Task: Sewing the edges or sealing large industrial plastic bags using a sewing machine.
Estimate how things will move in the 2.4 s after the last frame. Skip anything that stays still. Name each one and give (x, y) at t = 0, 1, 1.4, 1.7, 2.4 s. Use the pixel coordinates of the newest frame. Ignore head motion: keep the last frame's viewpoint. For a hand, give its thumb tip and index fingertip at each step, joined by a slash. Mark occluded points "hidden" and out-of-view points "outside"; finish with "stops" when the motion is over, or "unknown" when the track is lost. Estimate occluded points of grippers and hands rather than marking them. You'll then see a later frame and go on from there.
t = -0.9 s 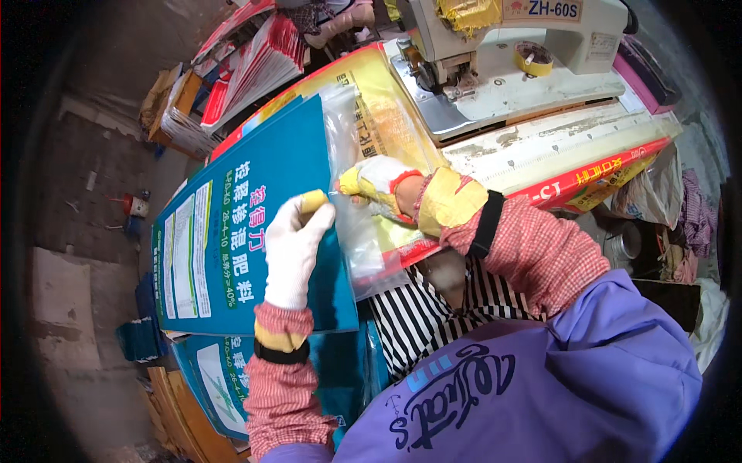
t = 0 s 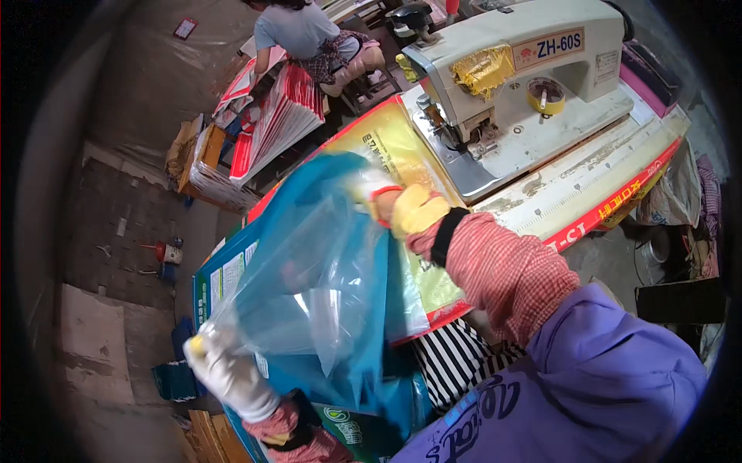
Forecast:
teal printed bag with clear liner: (307, 289) (346, 324) (315, 261) (372, 261) (339, 286)
left hand: (222, 333)/(218, 333) (355, 241)/(354, 233) (250, 97)/(244, 95) (277, 73)/(275, 72) (262, 81)/(258, 82)
right hand: (330, 197)/(337, 202) (328, 315)/(320, 296) (355, 362)/(361, 355) (414, 348)/(408, 349) (394, 290)/(396, 283)

